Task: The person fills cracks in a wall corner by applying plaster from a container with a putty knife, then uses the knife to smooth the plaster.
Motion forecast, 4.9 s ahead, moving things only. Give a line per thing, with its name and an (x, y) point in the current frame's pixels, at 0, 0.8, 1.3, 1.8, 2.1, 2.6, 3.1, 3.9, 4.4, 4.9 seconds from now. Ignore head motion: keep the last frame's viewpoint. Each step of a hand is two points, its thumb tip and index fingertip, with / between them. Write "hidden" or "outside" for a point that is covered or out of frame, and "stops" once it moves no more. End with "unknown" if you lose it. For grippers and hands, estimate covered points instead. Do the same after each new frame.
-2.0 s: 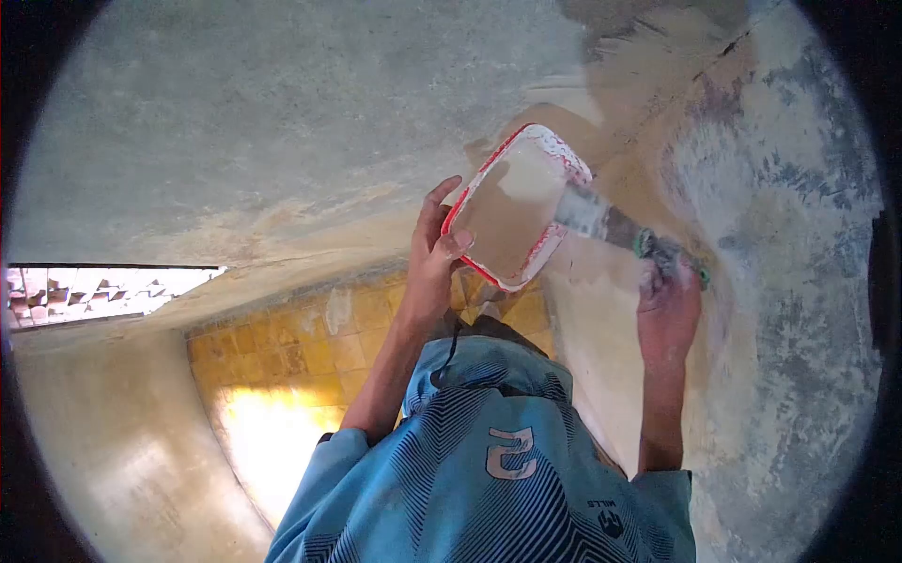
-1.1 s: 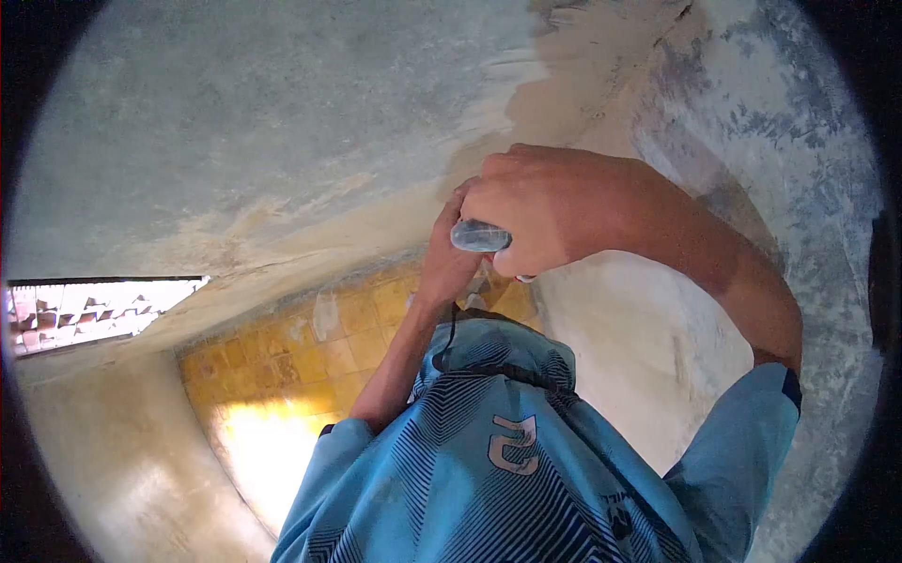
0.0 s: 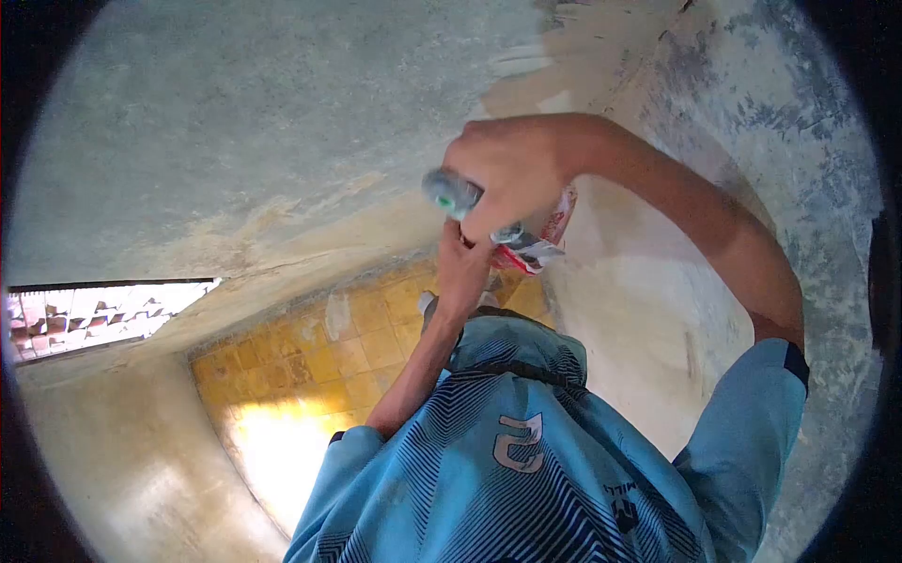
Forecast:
red plastic plaster container: (533, 236) (470, 215) (441, 221) (375, 248) (323, 258) (312, 255) (307, 257) stops
putty knife with green-grey handle: (499, 227) (607, 187) (604, 229) (546, 131) (524, 103) (518, 112) (487, 102) (496, 98) (447, 141) (466, 112)
left hand: (494, 234)/(477, 214) (430, 237)/(428, 222) (399, 238)/(413, 219) (328, 263)/(352, 242) (279, 270)/(304, 255) (270, 267)/(296, 249) (263, 271)/(290, 252) (261, 270)/(287, 252) (268, 275)/(288, 253) (265, 278)/(290, 256)
right hand: (480, 226)/(486, 197) (653, 214)/(636, 199) (607, 261)/(608, 245) (512, 159)/(546, 144) (480, 123)/(518, 118) (472, 128)/(508, 122) (440, 119)/(479, 114) (440, 110)/(490, 110) (386, 158)/(450, 145) (408, 135)/(458, 122)

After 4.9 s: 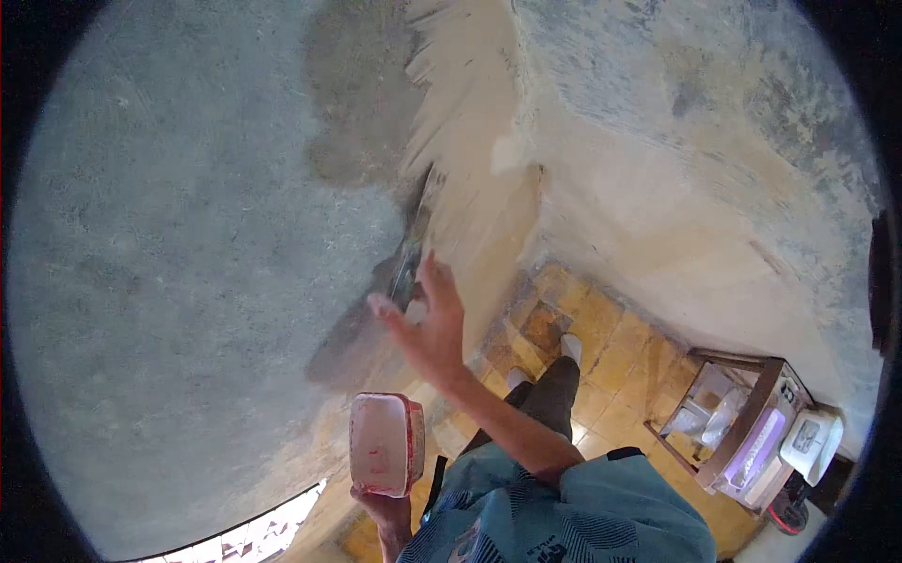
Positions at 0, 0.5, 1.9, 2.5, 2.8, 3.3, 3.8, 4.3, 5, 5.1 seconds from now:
red plastic plaster container: (385, 443) (405, 426) (536, 423) (516, 454) (515, 457) (522, 452) (520, 465) stops
putty knife with green-grey handle: (414, 238) (497, 314) (542, 164) (466, 183) (424, 270) (511, 135) (458, 205) (506, 140) (406, 339) (438, 301)
left hand: (356, 478)/(366, 445) (373, 464)/(386, 432) (537, 481)/(523, 449) (513, 510)/(501, 477) (516, 512)/(500, 479) (522, 507)/(506, 474) (524, 518)/(506, 486) stops
right hand: (382, 298)/(415, 253) (491, 376)/(496, 335) (537, 172)/(544, 141) (448, 226)/(468, 189) (411, 321)/(433, 261) (491, 165)/(511, 133) (436, 252)/(457, 206) (484, 170)/(508, 138) (405, 394)/(417, 318) (431, 360)/(443, 291)

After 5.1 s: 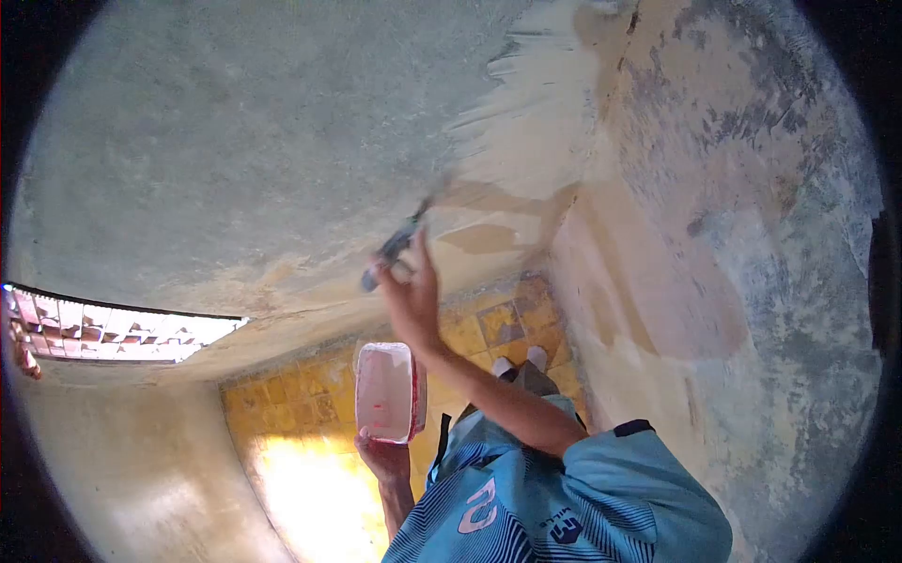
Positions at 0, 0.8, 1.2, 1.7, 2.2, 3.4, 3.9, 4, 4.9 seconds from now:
red plastic plaster container: (389, 393) (389, 401) (384, 406) (392, 401) (378, 413) (378, 419) (389, 411) (387, 412) (392, 406)
putty knife with green-grey handle: (409, 229) (481, 214) (404, 263) (536, 194) (412, 247) (422, 263) (512, 208) (487, 219) (532, 207)
left hand: (362, 430)/(370, 404) (363, 438)/(369, 411) (357, 443)/(363, 417) (365, 438)/(371, 411) (353, 451)/(359, 425) (354, 457)/(359, 431) (364, 446)/(369, 419) (363, 448)/(366, 421) (366, 442)/(370, 416)
right hand: (375, 263)/(418, 226) (453, 237)/(488, 212) (387, 295)/(416, 257) (511, 210)/(544, 194) (390, 275)/(420, 245) (405, 294)/(429, 261) (487, 230)/(518, 209) (463, 239)/(495, 217) (511, 225)/(541, 205)

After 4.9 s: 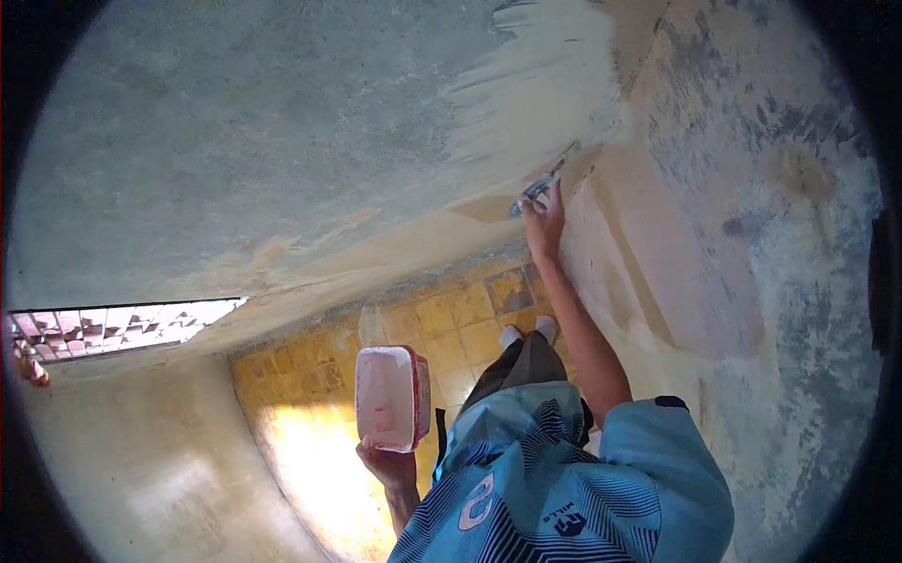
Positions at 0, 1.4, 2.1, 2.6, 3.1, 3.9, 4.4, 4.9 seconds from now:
red plastic plaster container: (390, 398) (398, 399) (397, 398) (410, 344) (422, 303) (419, 329) (459, 339) (422, 301)
putty knife with green-grey handle: (545, 179) (538, 181) (531, 203) (501, 305) (530, 372) (482, 362) (452, 355) (475, 296)
left hand: (363, 438)/(369, 408) (371, 439)/(377, 407) (371, 438)/(377, 406) (374, 386)/(385, 353) (389, 350)/(396, 307) (433, 341)/(402, 308) (451, 341)/(424, 316) (394, 336)/(397, 307)
right hand: (523, 199)/(556, 177) (513, 200)/(544, 180) (508, 220)/(541, 196) (546, 350)/(507, 306) (587, 413)/(551, 365) (435, 375)/(427, 344) (428, 383)/(436, 349) (478, 267)/(473, 275)

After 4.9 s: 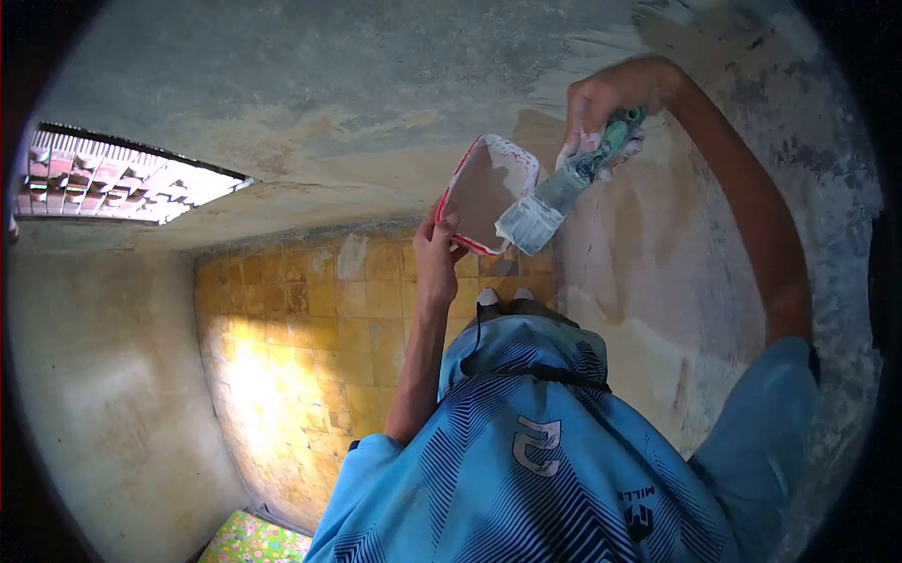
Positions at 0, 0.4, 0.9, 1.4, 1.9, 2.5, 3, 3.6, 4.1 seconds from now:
red plastic plaster container: (485, 194) (457, 209) (424, 243) (403, 260) (399, 264) (398, 271) (398, 276) (394, 282) (395, 289)
putty knife with green-grey handle: (574, 179) (623, 192) (606, 169) (599, 163) (560, 149) (575, 145) (577, 153) (535, 143) (560, 137)
left hand: (451, 217)/(452, 197) (420, 236)/(429, 218) (384, 268)/(397, 249) (365, 286)/(377, 268) (361, 290)/(372, 271) (361, 298)/(371, 279) (360, 303)/(370, 283) (358, 311)/(367, 290) (360, 319)/(369, 296)
right hand: (594, 151)/(570, 166) (656, 194)/(638, 188) (606, 191)/(611, 177) (589, 178)/(601, 170) (545, 154)/(567, 151) (558, 143)/(580, 146) (563, 150)/(584, 152) (514, 148)/(545, 143) (539, 137)/(571, 137)

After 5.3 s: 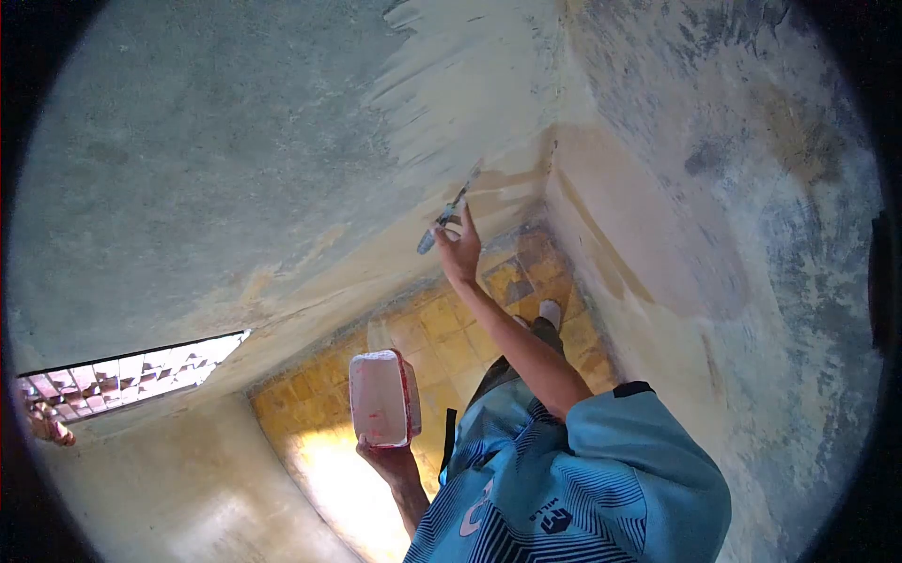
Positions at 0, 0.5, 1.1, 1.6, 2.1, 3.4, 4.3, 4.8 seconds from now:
red plastic plaster container: (383, 398) (387, 401) (387, 403) (385, 404) (387, 406) (420, 335) (421, 293) (346, 270)
putty knife with green-grey handle: (452, 205) (486, 175) (489, 176) (476, 200) (444, 205) (506, 276) (493, 224) (412, 305)
left hand: (358, 437)/(364, 411) (362, 440)/(369, 414) (363, 442)/(370, 416) (361, 444)/(366, 418) (363, 447)/(369, 422) (388, 376)/(399, 341) (389, 336)/(402, 307) (323, 312)/(326, 279)
right hand: (436, 223)/(463, 200) (468, 193)/(494, 172) (474, 192)/(501, 171) (461, 220)/(486, 194) (432, 224)/(457, 193) (550, 313)/(527, 264) (544, 263)/(519, 220) (490, 336)/(424, 307)

